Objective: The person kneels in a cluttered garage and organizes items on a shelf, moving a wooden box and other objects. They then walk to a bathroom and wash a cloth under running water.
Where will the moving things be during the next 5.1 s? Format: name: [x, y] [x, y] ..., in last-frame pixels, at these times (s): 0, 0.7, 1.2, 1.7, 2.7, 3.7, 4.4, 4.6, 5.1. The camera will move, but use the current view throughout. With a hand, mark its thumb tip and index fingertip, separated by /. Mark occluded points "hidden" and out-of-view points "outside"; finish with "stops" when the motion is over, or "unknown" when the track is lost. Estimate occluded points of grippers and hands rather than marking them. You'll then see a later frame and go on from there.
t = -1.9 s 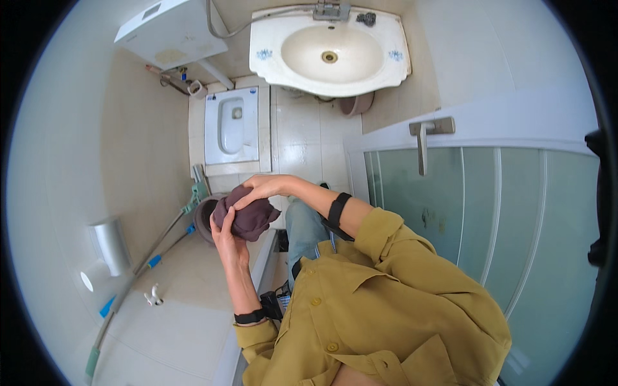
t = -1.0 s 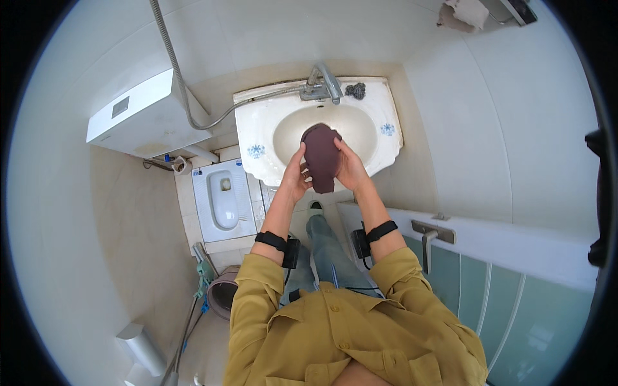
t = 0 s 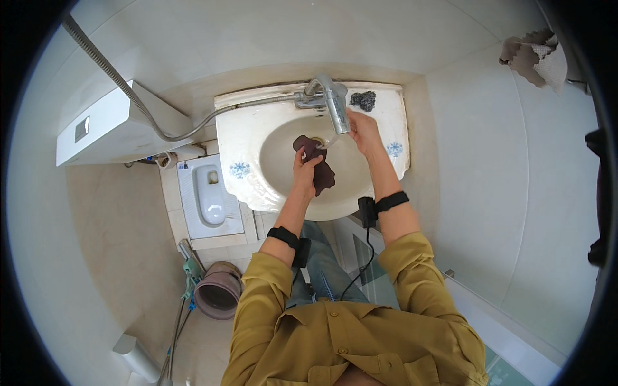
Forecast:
dark purple cloth: [316, 164] [322, 165] [312, 160] [315, 159] [316, 155] [344, 154] [307, 166] [299, 162] [304, 162]
left hand: [321, 156]/[307, 145] [310, 160]/[305, 158] [290, 154]/[296, 156] [297, 157]/[293, 157] [264, 157]/[271, 161] [329, 171]/[323, 155] [314, 186]/[306, 179] [303, 186]/[296, 169] [306, 182]/[291, 166]
right hand: [346, 113]/[344, 115] [339, 147]/[326, 151] [335, 145]/[324, 147] [340, 145]/[329, 146] [370, 138]/[359, 140] [383, 129]/[372, 127] [320, 163]/[330, 149] [302, 183]/[302, 157] [302, 170]/[306, 165]

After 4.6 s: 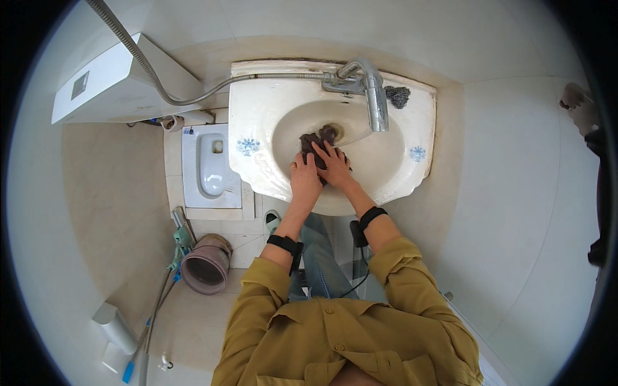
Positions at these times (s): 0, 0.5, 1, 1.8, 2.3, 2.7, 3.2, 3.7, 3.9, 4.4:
dark purple cloth: [314, 148] [318, 147] [337, 172] [338, 163] [327, 160] [333, 158] [324, 157] [330, 164] [326, 160] [332, 155]
left hand: [313, 174]/[310, 155] [317, 170]/[303, 150] [332, 184]/[324, 154] [334, 180]/[332, 159] [316, 162]/[317, 153] [318, 169]/[321, 149] [316, 153]/[321, 142] [318, 170]/[319, 149] [316, 159]/[320, 146] [317, 165]/[320, 147]
right hand: [313, 169]/[317, 142] [315, 156]/[320, 151] [336, 171]/[337, 152] [344, 158]/[346, 149] [326, 172]/[334, 157] [335, 166]/[342, 153] [327, 160]/[331, 146] [335, 173]/[339, 151] [328, 164]/[330, 150] [335, 162]/[340, 145]

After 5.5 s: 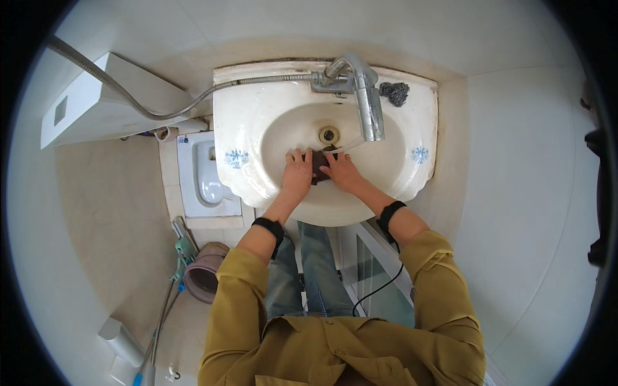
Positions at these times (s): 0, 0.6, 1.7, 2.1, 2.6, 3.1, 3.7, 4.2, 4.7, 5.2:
dark purple cloth: [320, 165] [322, 157] [329, 152] [325, 144] [337, 144] [332, 156] [338, 156] [364, 160] [356, 164] [335, 155]
left hand: [309, 173]/[308, 156] [307, 152]/[300, 143] [294, 140]/[300, 137] [297, 128]/[301, 126] [282, 124]/[281, 126] [302, 147]/[298, 146] [329, 172]/[329, 155] [319, 159]/[318, 148] [319, 171]/[311, 162] [343, 173]/[342, 162]
right hand: [323, 168]/[328, 150] [329, 150]/[337, 150] [363, 155]/[367, 146] [329, 161]/[331, 152] [377, 142]/[379, 145] [368, 167]/[371, 159] [352, 165]/[349, 161] [397, 144]/[390, 143] [391, 146]/[384, 143] [343, 166]/[345, 151]

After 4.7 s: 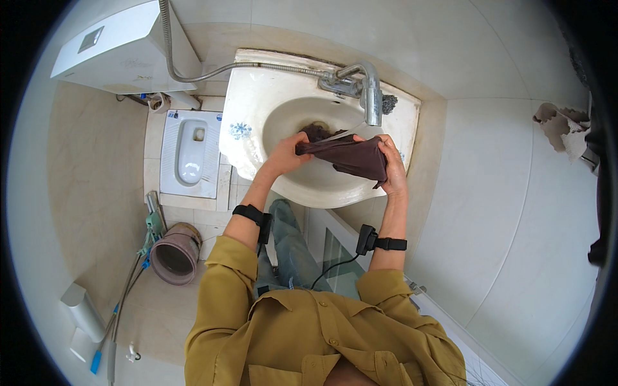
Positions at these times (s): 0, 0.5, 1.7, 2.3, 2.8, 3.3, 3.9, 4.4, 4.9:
dark purple cloth: [346, 153] [329, 143] [307, 136] [304, 134] [308, 137] [316, 136] [316, 137] [310, 132] [312, 133]
left hand: [311, 157]/[304, 147] [334, 159]/[334, 149] [318, 136]/[322, 132] [317, 133]/[323, 136] [317, 135]/[322, 140] [319, 139]/[325, 142] [321, 140]/[326, 144] [321, 136]/[322, 142] [325, 128]/[322, 146]
right hand: [379, 141]/[374, 138] [334, 154]/[338, 142] [319, 148]/[323, 143] [320, 136]/[315, 137] [325, 134]/[317, 132] [329, 133]/[321, 133] [327, 132]/[318, 131] [328, 137]/[318, 139] [329, 136]/[319, 136]

